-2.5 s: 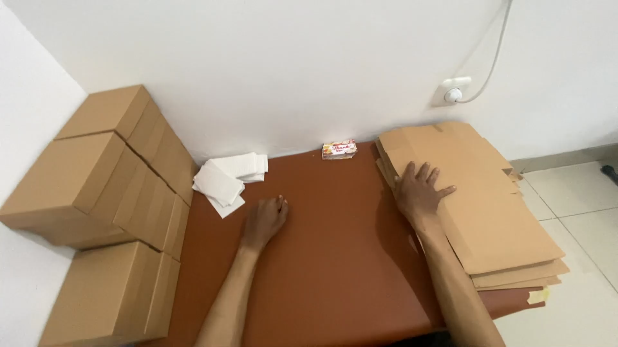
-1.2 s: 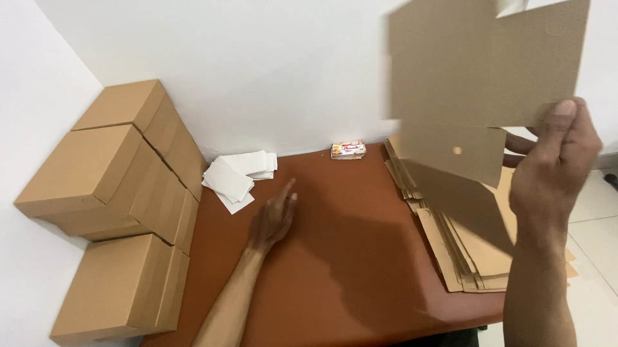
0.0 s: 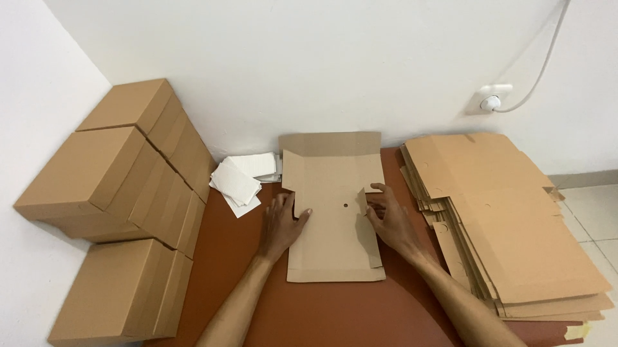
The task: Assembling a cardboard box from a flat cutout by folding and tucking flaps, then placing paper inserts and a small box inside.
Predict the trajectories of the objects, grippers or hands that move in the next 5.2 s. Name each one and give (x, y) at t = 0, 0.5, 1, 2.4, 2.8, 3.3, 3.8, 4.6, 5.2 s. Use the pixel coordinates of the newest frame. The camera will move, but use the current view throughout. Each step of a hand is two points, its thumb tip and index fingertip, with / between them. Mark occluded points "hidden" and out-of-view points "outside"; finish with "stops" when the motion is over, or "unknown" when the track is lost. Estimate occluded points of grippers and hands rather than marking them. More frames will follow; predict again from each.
left hand: (308, 210)/(298, 196) (310, 216)/(304, 207) (321, 222)/(314, 206) (311, 215)/(305, 206) (311, 216)/(306, 206) (292, 229)/(288, 212) (314, 242)/(308, 233) (314, 273)/(320, 226) (311, 240)/(300, 229)
right hand: (368, 208)/(371, 184) (360, 211)/(354, 202) (359, 211)/(355, 210) (371, 206)/(371, 188) (371, 211)/(365, 188) (366, 232)/(359, 230) (371, 252)/(358, 233) (367, 269)/(353, 232) (377, 247)/(377, 239)

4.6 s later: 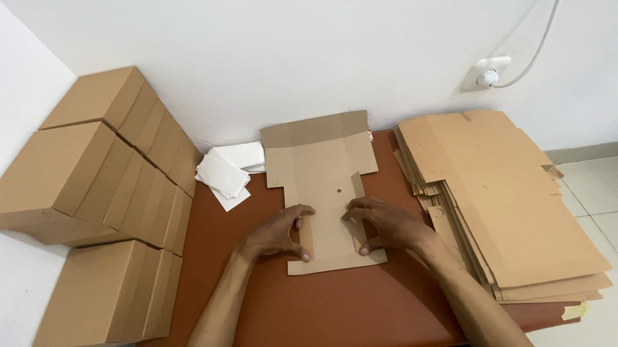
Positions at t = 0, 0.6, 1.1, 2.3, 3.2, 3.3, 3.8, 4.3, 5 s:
left hand: (307, 265)/(312, 216) (303, 231)/(291, 220) (312, 276)/(309, 239) (303, 270)/(310, 253) (300, 267)/(312, 251) (302, 264)/(304, 253) (295, 266)/(301, 262) (296, 267)/(302, 264) (301, 263)/(309, 254)
right hand: (362, 258)/(347, 221) (372, 234)/(371, 226) (360, 275)/(353, 243) (389, 263)/(361, 239) (385, 256)/(366, 247) (384, 254)/(367, 248) (389, 263)/(370, 250) (388, 252)/(368, 249) (360, 258)/(356, 243)

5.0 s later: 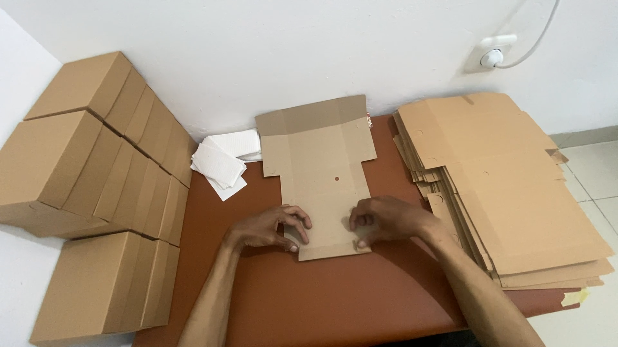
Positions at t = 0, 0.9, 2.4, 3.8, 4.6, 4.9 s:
flat brown cardboard box cutout: (322, 179) (323, 180) (321, 180) (322, 180) (320, 177) (322, 198)
left hand: (299, 253)/(306, 243) (308, 263)/(301, 235) (310, 199)/(305, 184) (267, 202)/(291, 184) (298, 190)/(292, 189) (301, 206)/(284, 197)
right hand: (358, 247)/(354, 231) (363, 249)/(359, 232) (351, 190)/(345, 179) (371, 180)/(355, 173) (353, 182)/(367, 202) (348, 193)/(362, 165)

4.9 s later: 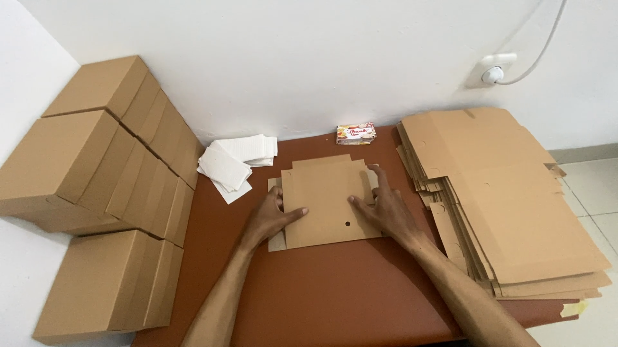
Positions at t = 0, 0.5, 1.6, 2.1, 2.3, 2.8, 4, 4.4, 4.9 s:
flat brown cardboard box cutout: (326, 203) (328, 207) (323, 213) (324, 211) (324, 210) (323, 212) (325, 197) (319, 216) (320, 212)
left hand: (305, 210)/(289, 202) (298, 207)/(290, 211) (296, 197)/(293, 191) (326, 214)/(310, 187) (327, 215)/(309, 185) (324, 212)/(309, 187) (311, 214)/(298, 185) (305, 204)/(286, 183) (300, 199)/(286, 182)
right hand: (352, 200)/(366, 173) (357, 198)/(364, 184) (350, 204)/(341, 189) (329, 217)/(339, 195) (327, 219)/(333, 193) (326, 223)/(329, 194) (78, 210)/(67, 188) (302, 197)/(300, 186) (340, 203)/(350, 180)

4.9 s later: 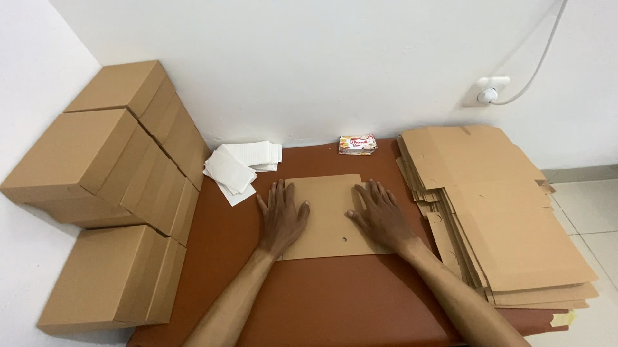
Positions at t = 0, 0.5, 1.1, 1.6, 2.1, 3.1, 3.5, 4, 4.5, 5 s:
flat brown cardboard box cutout: (325, 218) (327, 218) (325, 223) (332, 211) stops
left hand: (306, 205)/(293, 188) (303, 204)/(290, 172) (291, 193)/(274, 175) (301, 199)/(279, 176) (288, 216)/(308, 216) (336, 235)/(330, 202) (340, 234)/(333, 200) (343, 238)/(334, 200) (343, 228)/(330, 199) (341, 225)/(309, 200)
right hand: (346, 210)/(356, 188) (352, 204)/(361, 183) (350, 204)/(361, 183) (358, 199)/(370, 177) (375, 217)/(357, 219) (336, 228)/(333, 200) (333, 221)/(331, 199) (333, 223)/(333, 198) (340, 214)/(332, 198) (343, 212)/(360, 192)

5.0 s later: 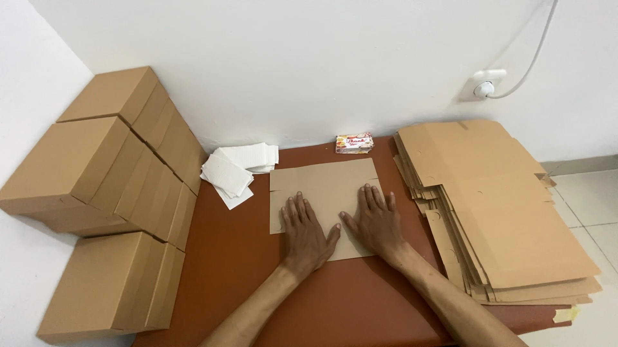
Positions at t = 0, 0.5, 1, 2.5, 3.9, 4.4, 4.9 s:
flat brown cardboard box cutout: (329, 208) (332, 215) (333, 239) (340, 221) (336, 220) stops
left hand: (339, 225)/(307, 200) (334, 231)/(338, 210) (330, 240)/(328, 234) (345, 252)/(343, 222) (338, 250)/(341, 218) (341, 251)/(339, 217) (292, 211)/(300, 204)
right hand: (341, 211)/(358, 191) (343, 207)/(342, 192) (348, 199)/(357, 208) (372, 205)/(361, 176) (356, 221)/(350, 215) (365, 235)/(353, 217) (345, 235)/(347, 228)

